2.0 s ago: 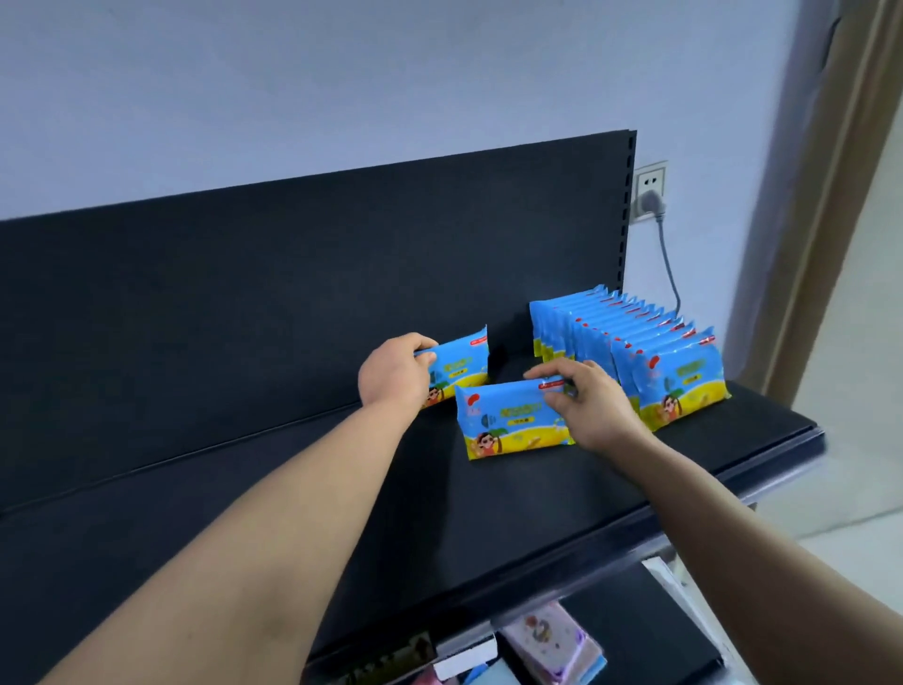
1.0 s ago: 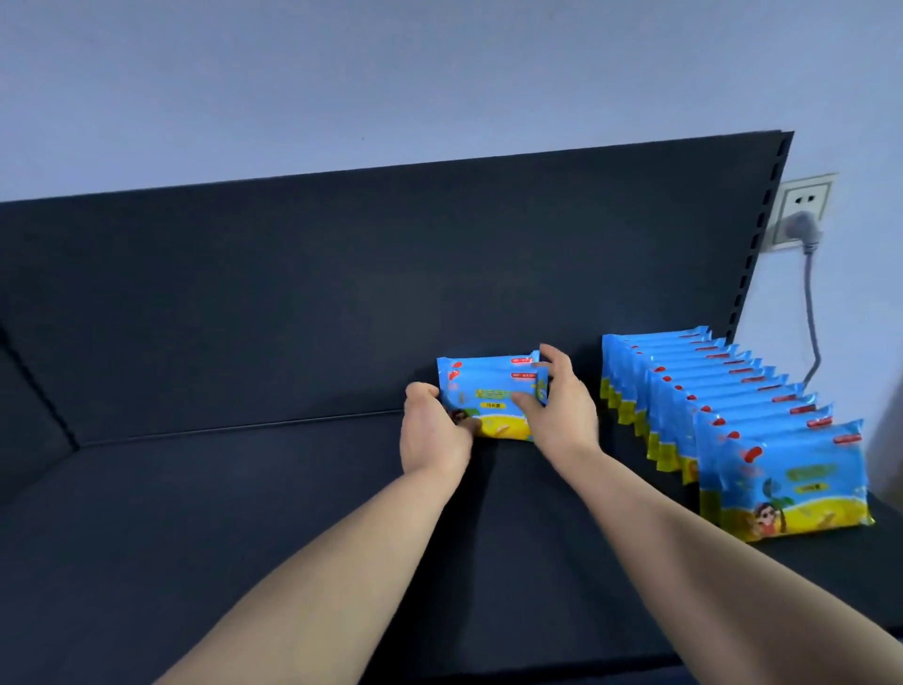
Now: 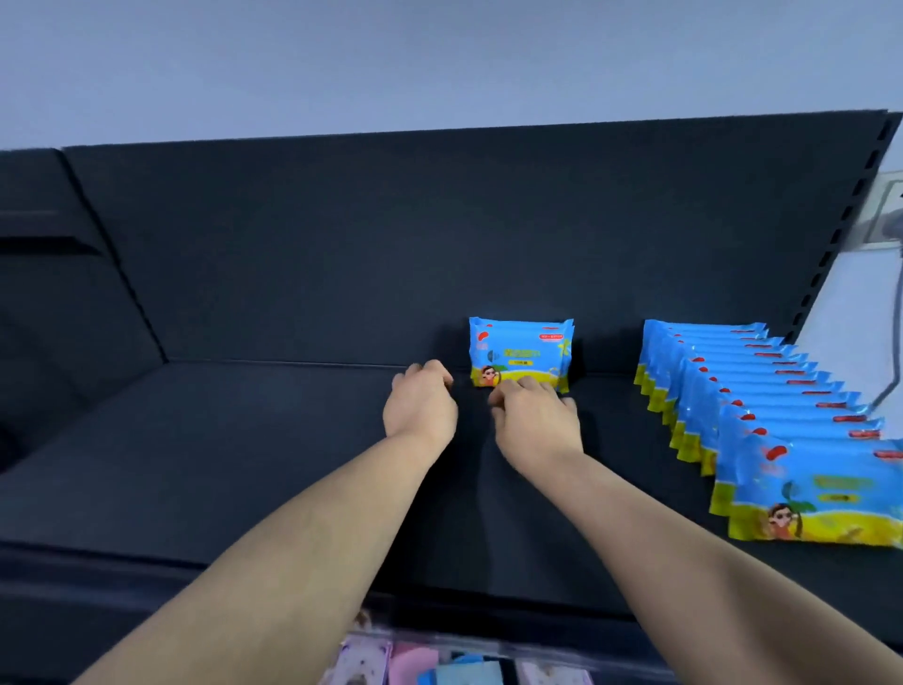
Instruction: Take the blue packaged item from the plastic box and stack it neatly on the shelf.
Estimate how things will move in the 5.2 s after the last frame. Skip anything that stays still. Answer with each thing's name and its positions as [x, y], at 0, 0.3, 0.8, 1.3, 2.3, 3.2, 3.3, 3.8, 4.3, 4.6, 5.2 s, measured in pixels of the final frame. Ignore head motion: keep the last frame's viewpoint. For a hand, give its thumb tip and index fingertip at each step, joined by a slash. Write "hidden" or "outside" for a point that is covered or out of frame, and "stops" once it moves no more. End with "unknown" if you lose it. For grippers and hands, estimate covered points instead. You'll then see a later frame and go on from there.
left hand: [428, 394]/[444, 373] [234, 448]/[248, 427] outside outside outside outside outside outside outside outside outside
right hand: [498, 403]/[494, 391] [298, 433]/[287, 419] outside outside outside outside outside outside outside outside unknown

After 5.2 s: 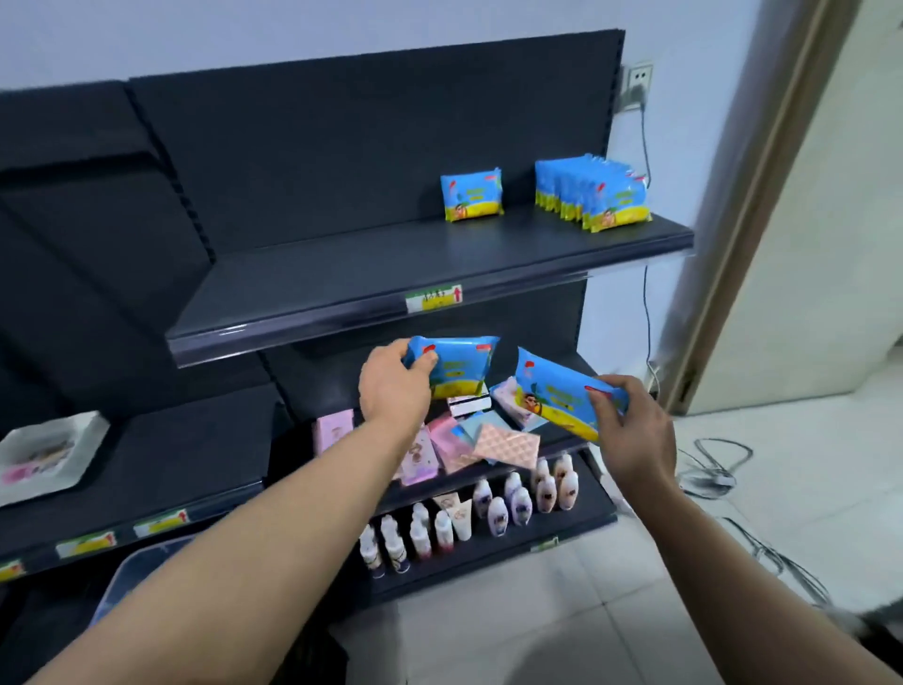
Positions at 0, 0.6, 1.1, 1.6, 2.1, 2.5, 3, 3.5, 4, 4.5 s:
blue and yellow wipes pack: [454, 366] [451, 214] [476, 203] [476, 186] [477, 184] [477, 186] hidden hidden hidden hidden
blue and yellow wipes pack: [566, 395] [540, 231] [515, 226] [489, 214] [480, 211] [479, 212] [478, 202] stops
left hand: [429, 347]/[424, 351] [429, 197]/[426, 199] [456, 201]/[453, 193] [453, 193]/[450, 187] [493, 212]/[457, 199] [489, 208]/[453, 204] [459, 217]/[442, 210] [382, 291]/[377, 282] [150, 633]/[150, 603] outside
right hand: [598, 389]/[598, 382] [568, 207]/[569, 204] [535, 196]/[537, 193] [510, 183]/[510, 180] [490, 218]/[505, 195] [497, 212]/[507, 200] [501, 219]/[504, 210] [431, 284]/[425, 278] [327, 488]/[324, 488] [192, 649]/[195, 645]

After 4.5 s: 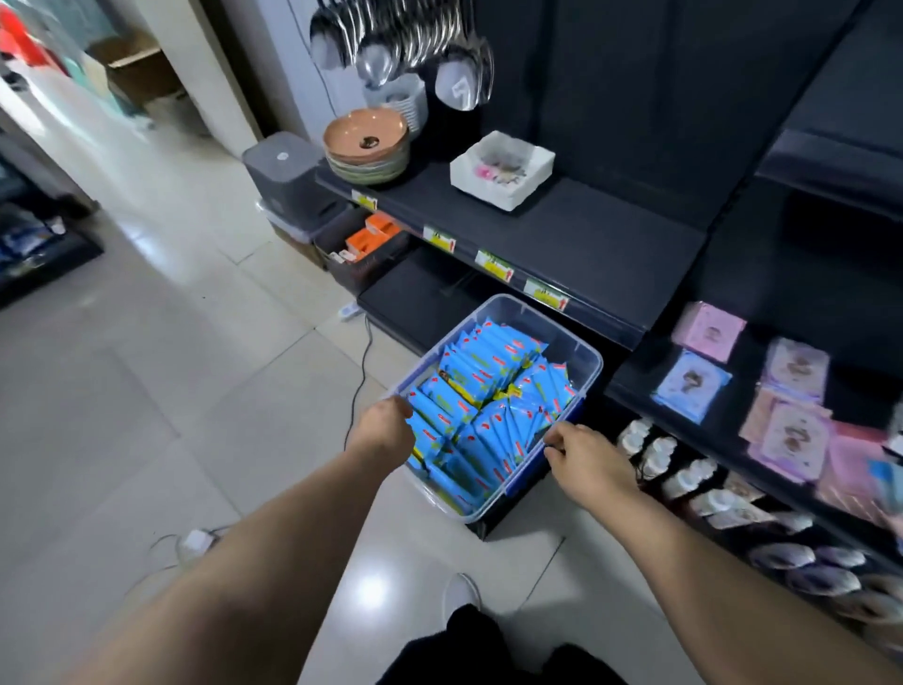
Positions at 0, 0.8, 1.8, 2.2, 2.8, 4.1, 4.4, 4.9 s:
blue and yellow wipes pack: hidden hidden [461, 382] [469, 354] [627, 335] outside outside outside
blue and yellow wipes pack: hidden [465, 365] [502, 364] [528, 345] [751, 388] hidden outside outside
left hand: [400, 424]/[407, 410] [416, 388]/[420, 382] [437, 374]/[442, 370] [445, 348]/[442, 342] [616, 301]/[602, 310] outside outside outside
right hand: [548, 442]/[546, 436] [486, 371]/[487, 361] [519, 370]/[524, 368] [544, 352]/[550, 347] [794, 408]/[810, 399] unknown

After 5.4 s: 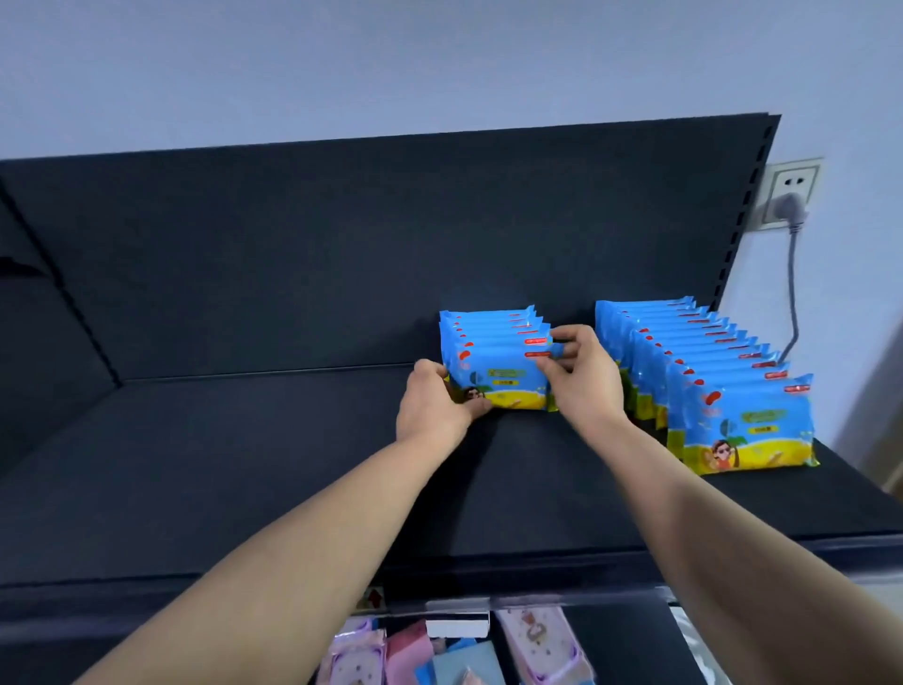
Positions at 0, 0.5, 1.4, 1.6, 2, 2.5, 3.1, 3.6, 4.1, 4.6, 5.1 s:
left hand: [492, 398]/[449, 376] [485, 390]/[437, 374] outside outside outside outside outside outside outside outside outside
right hand: [538, 355]/[554, 334] [543, 380]/[575, 344] outside outside outside outside outside outside outside outside outside

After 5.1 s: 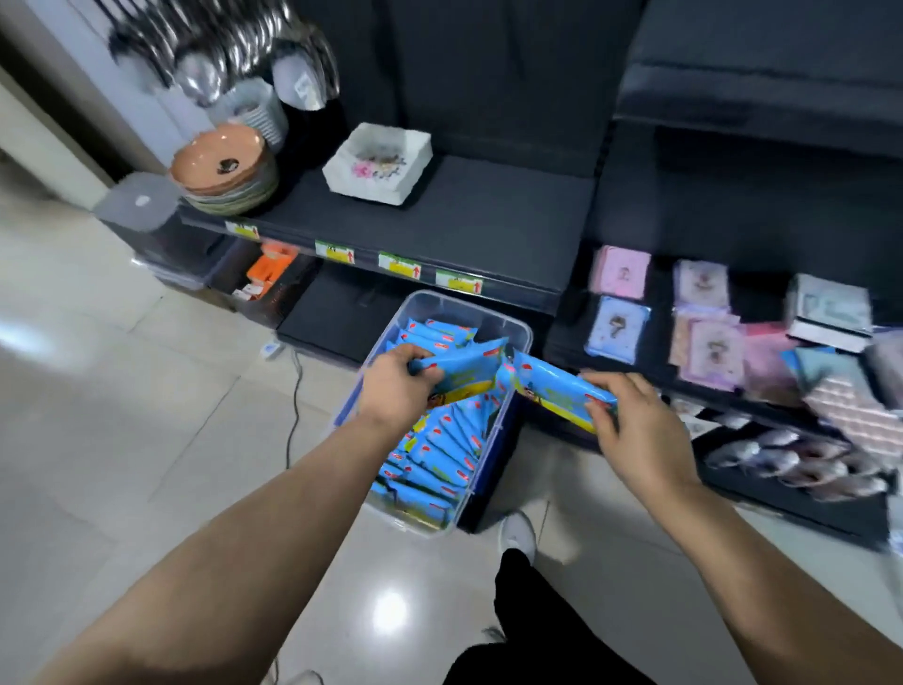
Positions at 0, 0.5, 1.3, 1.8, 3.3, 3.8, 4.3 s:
blue and yellow wipes pack: [460, 373] [841, 410] outside outside outside stops
blue and yellow wipes pack: [560, 393] outside outside outside outside outside outside
left hand: [436, 366]/[429, 358] [801, 364]/[796, 354] outside outside outside outside outside
right hand: [591, 405]/[587, 380] outside unknown

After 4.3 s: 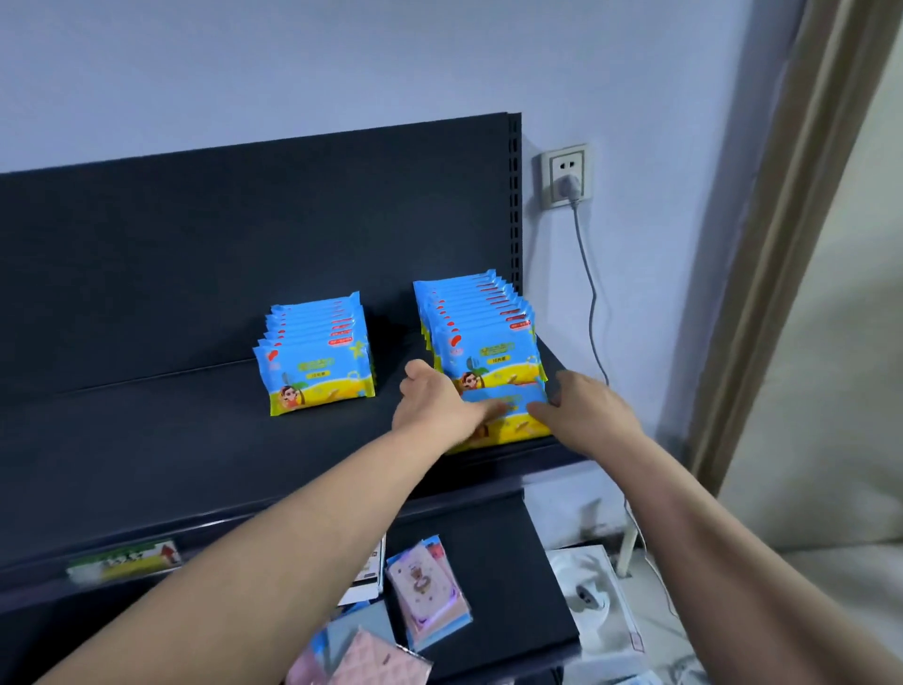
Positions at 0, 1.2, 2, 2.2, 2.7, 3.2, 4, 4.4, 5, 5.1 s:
blue and yellow wipes pack: [505, 417] [497, 364] hidden hidden hidden hidden hidden hidden hidden hidden
left hand: [512, 400]/[433, 377] [488, 383]/[418, 350] outside outside unknown
right hand: [537, 400]/[558, 400] [509, 393]/[513, 380] outside outside outside outside outside outside outside outside

